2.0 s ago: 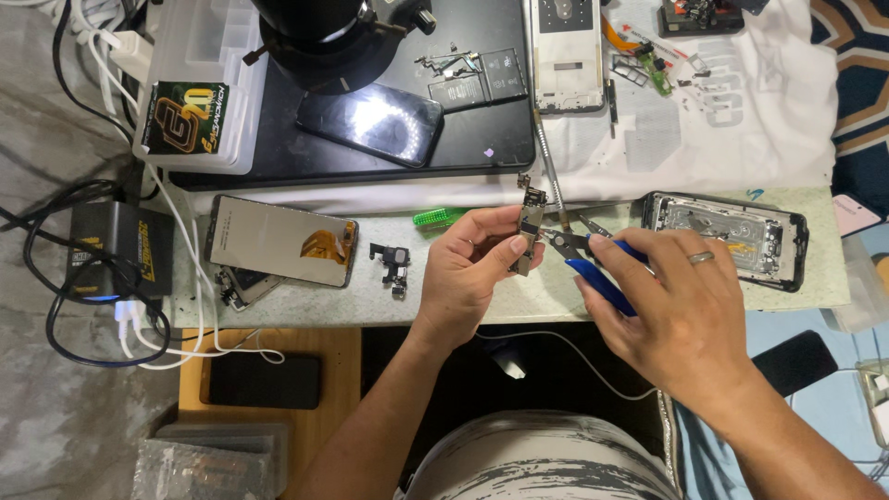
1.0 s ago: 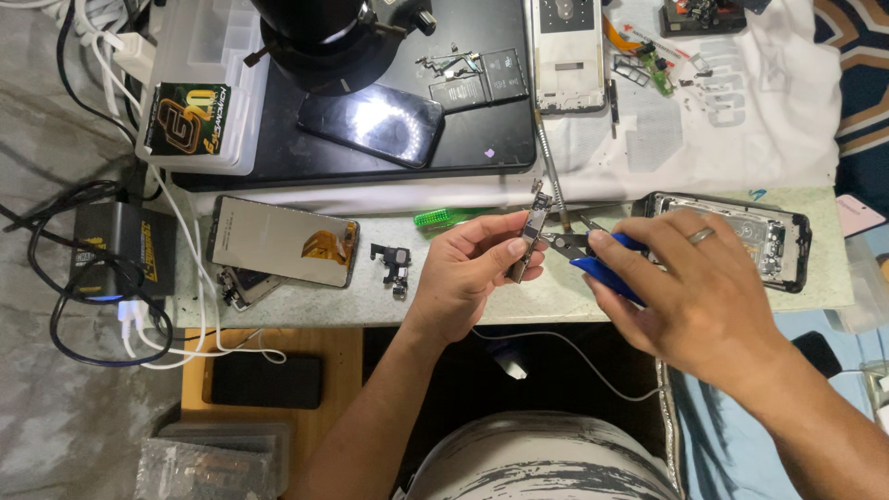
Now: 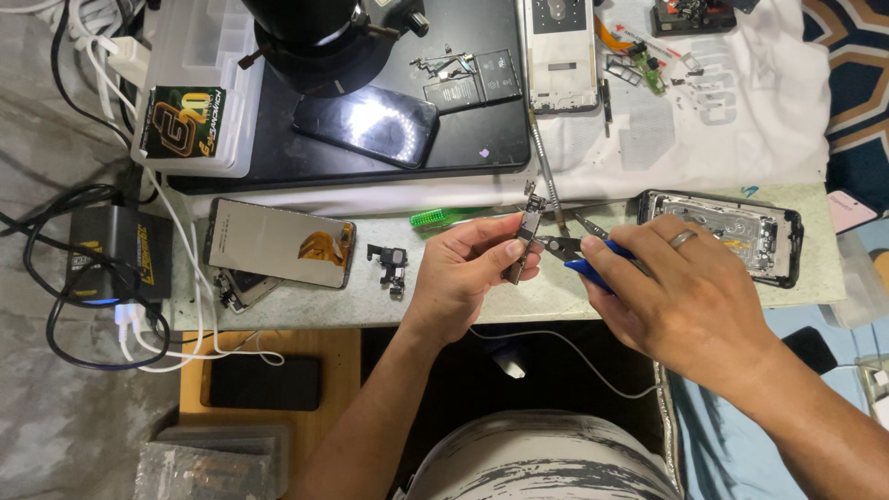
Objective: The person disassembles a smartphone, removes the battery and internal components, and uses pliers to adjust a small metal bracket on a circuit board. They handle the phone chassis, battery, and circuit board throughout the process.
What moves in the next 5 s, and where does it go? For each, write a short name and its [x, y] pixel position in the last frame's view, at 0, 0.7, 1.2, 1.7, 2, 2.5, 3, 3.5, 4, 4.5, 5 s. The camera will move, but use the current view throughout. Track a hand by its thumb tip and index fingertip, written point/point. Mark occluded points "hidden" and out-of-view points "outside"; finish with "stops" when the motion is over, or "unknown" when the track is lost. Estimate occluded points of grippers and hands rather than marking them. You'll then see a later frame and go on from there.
small phone circuit board: [526, 233] [524, 232] [525, 235] [536, 236] [538, 237] [540, 241] [540, 245] [542, 242] [541, 239] [541, 236] [536, 221]
blue-handled cutting pliers: [592, 260] [583, 271] [575, 278] [599, 263] [601, 256] [601, 258] [598, 258] [600, 258] [604, 267] [600, 266] [600, 261]
left hand: [514, 245]/[526, 219] [513, 242]/[521, 216] [512, 241]/[522, 220] [520, 245]/[533, 226] [522, 246]/[535, 227] [524, 249]/[538, 230] [524, 249]/[539, 233] [526, 253]/[540, 229] [516, 246]/[536, 225] [516, 244]/[540, 223] [521, 237]/[530, 207]
right hand: [596, 285]/[588, 245] [575, 285]/[585, 253] [572, 285]/[582, 256] [595, 281]/[617, 267] [615, 278]/[624, 254] [619, 281]/[624, 258] [616, 276]/[605, 245] [607, 276]/[602, 246] [600, 286]/[606, 254] [603, 283]/[599, 261] [590, 278]/[620, 274]

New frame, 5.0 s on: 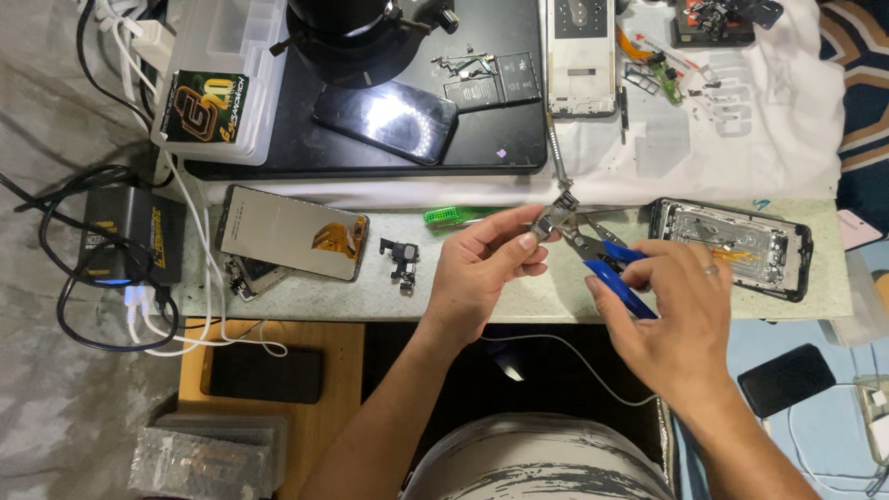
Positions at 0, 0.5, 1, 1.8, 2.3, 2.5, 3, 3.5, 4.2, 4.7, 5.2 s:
blue-handled cutting pliers: [608, 267] [604, 268] [602, 270] [599, 270] [594, 269] [590, 269] [591, 268] [591, 268] [591, 267] [593, 255] [591, 253]
right hand: [597, 283]/[628, 280] [593, 291]/[619, 277] [590, 290]/[620, 273] [592, 287]/[607, 249] [591, 289]/[594, 258] [593, 289]/[588, 263] [606, 274]/[587, 262] [608, 262]/[586, 264] [583, 290]/[608, 277] [591, 287]/[605, 255] [591, 286]/[599, 244]

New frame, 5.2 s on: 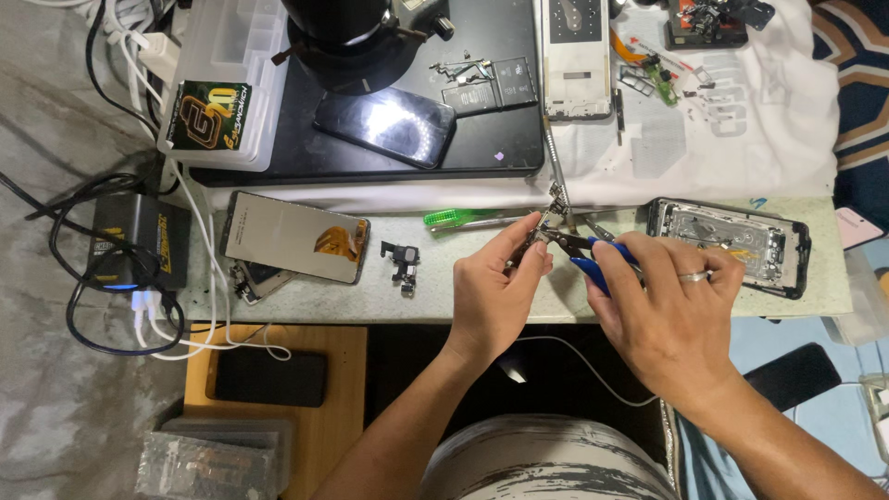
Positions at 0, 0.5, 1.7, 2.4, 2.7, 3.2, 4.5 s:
blue-handled cutting pliers: [594, 256] [595, 258] [606, 263] [604, 252] [612, 251] [601, 266] [582, 281]
left hand: [542, 248]/[537, 214] [541, 246]/[542, 217] [537, 241]/[553, 226] [534, 237]/[549, 225] [520, 233]/[533, 215] stops
right hand: [594, 288]/[602, 247] [594, 283]/[599, 245] [596, 280]/[596, 250] [605, 268]/[608, 260] [604, 282]/[632, 275] [592, 293]/[614, 274] [576, 299]/[592, 260]

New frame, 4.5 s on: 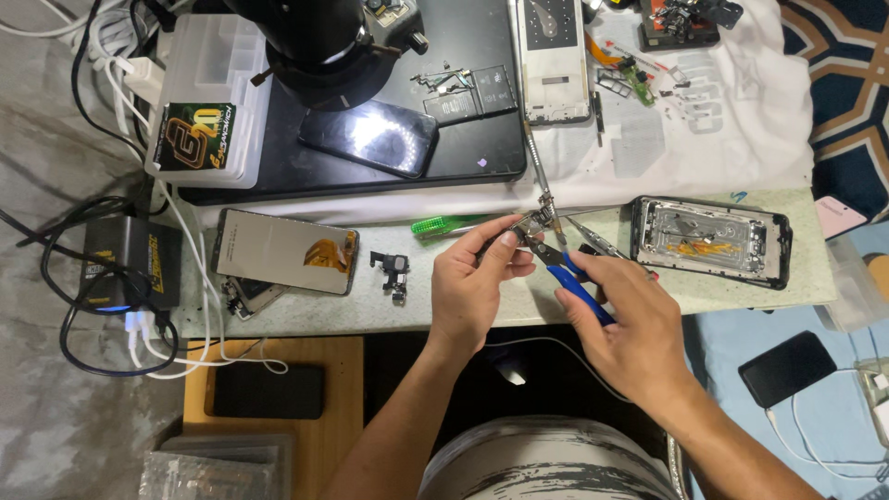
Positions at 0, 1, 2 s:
right hand: [564, 295]/[577, 256] [601, 270]/[568, 269] [566, 310]/[586, 292]

